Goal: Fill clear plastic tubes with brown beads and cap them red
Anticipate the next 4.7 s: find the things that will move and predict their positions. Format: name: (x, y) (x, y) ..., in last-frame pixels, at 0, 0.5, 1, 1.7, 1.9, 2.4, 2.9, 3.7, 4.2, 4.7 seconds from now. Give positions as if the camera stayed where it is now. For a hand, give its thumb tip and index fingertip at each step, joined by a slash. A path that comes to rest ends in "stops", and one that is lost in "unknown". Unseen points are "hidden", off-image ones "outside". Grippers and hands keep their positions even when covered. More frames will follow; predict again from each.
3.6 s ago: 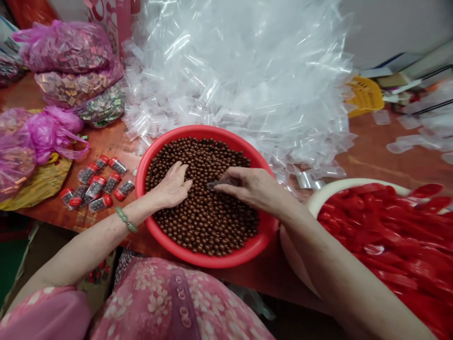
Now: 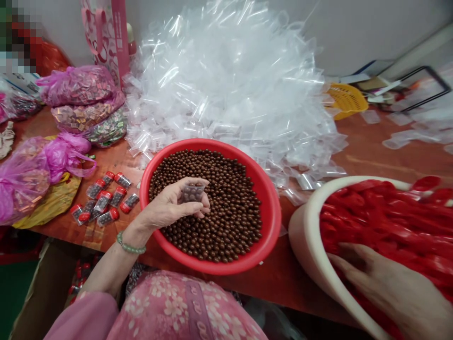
clear plastic tube: (192, 193) (191, 191) (194, 193) (181, 191) (179, 189) (187, 193) (188, 194) (188, 194) (185, 190) (186, 195)
red plastic cap: hidden hidden (298, 212) (203, 196) (196, 195) (204, 182) (199, 183) (210, 188) (190, 178) (188, 179)
left hand: (208, 207)/(209, 185) (206, 203)/(212, 193) (212, 203)/(213, 195) (202, 200)/(198, 192) (197, 198)/(196, 190) (202, 198)/(202, 202) (205, 199)/(202, 201) (203, 201)/(202, 197) (197, 200)/(202, 197) (190, 190)/(197, 196)

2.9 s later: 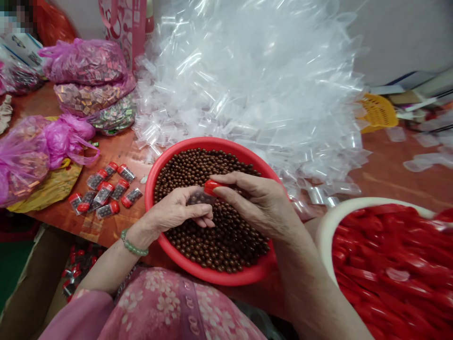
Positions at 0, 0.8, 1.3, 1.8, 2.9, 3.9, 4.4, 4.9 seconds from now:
clear plastic tube: (200, 198) (201, 198) (198, 194) (199, 200) (215, 208) (91, 267) hidden hidden
red plastic cap: (214, 188) (227, 195) (206, 182) (203, 182) (221, 191) (92, 254) hidden hidden
left hand: (222, 208)/(214, 207) (219, 209)/(215, 203) (213, 208)/(217, 203) (207, 196)/(210, 202) (187, 176)/(221, 205) (100, 244)/(126, 239) unknown
right hand: (212, 190)/(206, 182) (229, 197)/(219, 189) (207, 184)/(203, 175) (184, 214)/(197, 175) (197, 214)/(214, 180) (255, 246)/(259, 220) (276, 171)/(277, 171) unknown

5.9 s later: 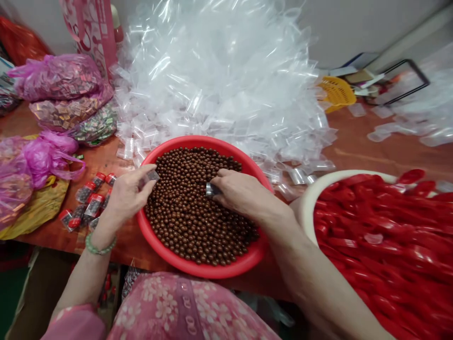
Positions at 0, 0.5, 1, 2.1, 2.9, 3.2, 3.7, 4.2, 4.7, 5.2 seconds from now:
clear plastic tube: (151, 177) (163, 183) hidden hidden (196, 193) (189, 188) (184, 190) (183, 201) (182, 189) (198, 204)
clear plastic tube: (212, 190) (207, 191) (201, 193) (207, 189) (212, 191) (206, 196) (203, 196) stops
left hand: (153, 181)/(155, 167) (162, 188)/(167, 183) unknown
right hand: (217, 190)/(215, 192) (194, 201)/(185, 196) (199, 202)/(193, 187) (207, 200)/(200, 186) (211, 200)/(208, 185) (204, 205)/(203, 196) (209, 205)/(201, 187) (190, 209)/(191, 200) (204, 210)/(210, 207) (337, 233)/(323, 226)

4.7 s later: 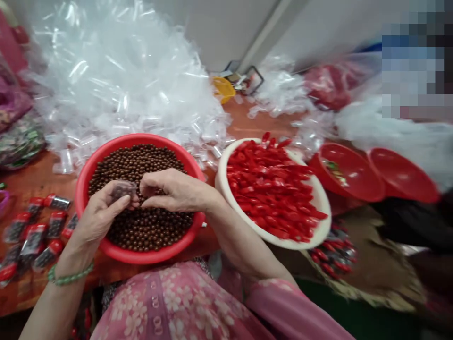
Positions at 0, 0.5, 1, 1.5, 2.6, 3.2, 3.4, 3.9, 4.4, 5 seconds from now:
clear plastic tube: (123, 192) (141, 201) (161, 209) (143, 209) (146, 211) (139, 207) (142, 210) (142, 216) stops
red plastic cap: hidden hidden (255, 184) (170, 200) (156, 210) (162, 209) (162, 194) (146, 206) (144, 205) (140, 205)
left hand: (134, 198)/(134, 189) (153, 204)/(148, 197) (180, 212)/(171, 204) (164, 207)/(157, 203) (166, 217)/(158, 190) (155, 207)/(158, 204) (159, 211)/(160, 207) (160, 222)/(157, 226) (162, 218)/(148, 229) (155, 219)/(159, 216)
right hand: (145, 204)/(150, 200) (242, 190)/(235, 187) (255, 183)/(253, 175) (181, 196)/(179, 190) (166, 221)/(148, 202) (164, 214)/(168, 208) (164, 200)/(171, 190) (150, 208)/(155, 202) (149, 208)/(154, 203) (144, 232)/(137, 200)

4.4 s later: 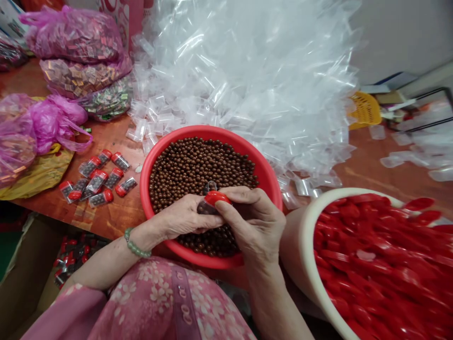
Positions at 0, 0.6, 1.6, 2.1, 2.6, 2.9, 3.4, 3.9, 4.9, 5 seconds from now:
clear plastic tube: (207, 208) (206, 205) (196, 263) (116, 276) (69, 300) hidden hidden hidden hidden hidden
clear plastic tube: (211, 187) (211, 187) (211, 187) (211, 187) (208, 190) (203, 191) (206, 192) (198, 195) (199, 191) (206, 193)
red plastic cap: (217, 198) (210, 196) (149, 242) (120, 265) (66, 308) hidden hidden hidden hidden hidden
left hand: (238, 223)/(205, 223) (231, 220)/(224, 217) unknown
right hand: (217, 204)/(228, 202) (195, 223)/(209, 189) (188, 265)/(198, 232) (203, 224)/(210, 190) (211, 191)/(206, 179) (207, 193)/(203, 183) (207, 197)/(207, 180) (200, 204)/(208, 200) (342, 218)/(333, 213) (334, 214)/(326, 211)

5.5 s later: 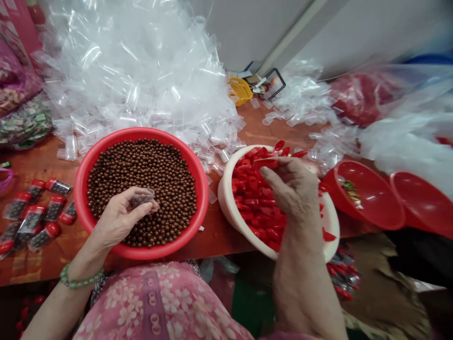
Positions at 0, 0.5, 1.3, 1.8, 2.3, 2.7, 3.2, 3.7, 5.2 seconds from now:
clear plastic tube: (142, 198) (140, 205) (122, 204) (124, 204) (134, 206) (132, 211) (133, 214) (137, 215) (134, 214)
red plastic cap: (266, 164) (168, 187) (143, 202) (144, 201) (155, 186) (135, 199) (132, 204) (138, 206) (139, 202)
left hand: (156, 203)/(153, 198) (156, 206)/(153, 202) (139, 205)/(136, 198) (141, 205)/(139, 197) (150, 208)/(149, 204) (149, 217)/(149, 211) (150, 218)/(146, 220) (153, 221)/(149, 223) (152, 220)/(150, 222)
right hand: (262, 168)/(262, 163) (170, 189)/(169, 178) (144, 207)/(141, 197) (144, 207)/(142, 199) (152, 190)/(159, 178) (138, 205)/(125, 193) (139, 207)/(122, 201) (141, 209)/(130, 203) (136, 225)/(131, 195)

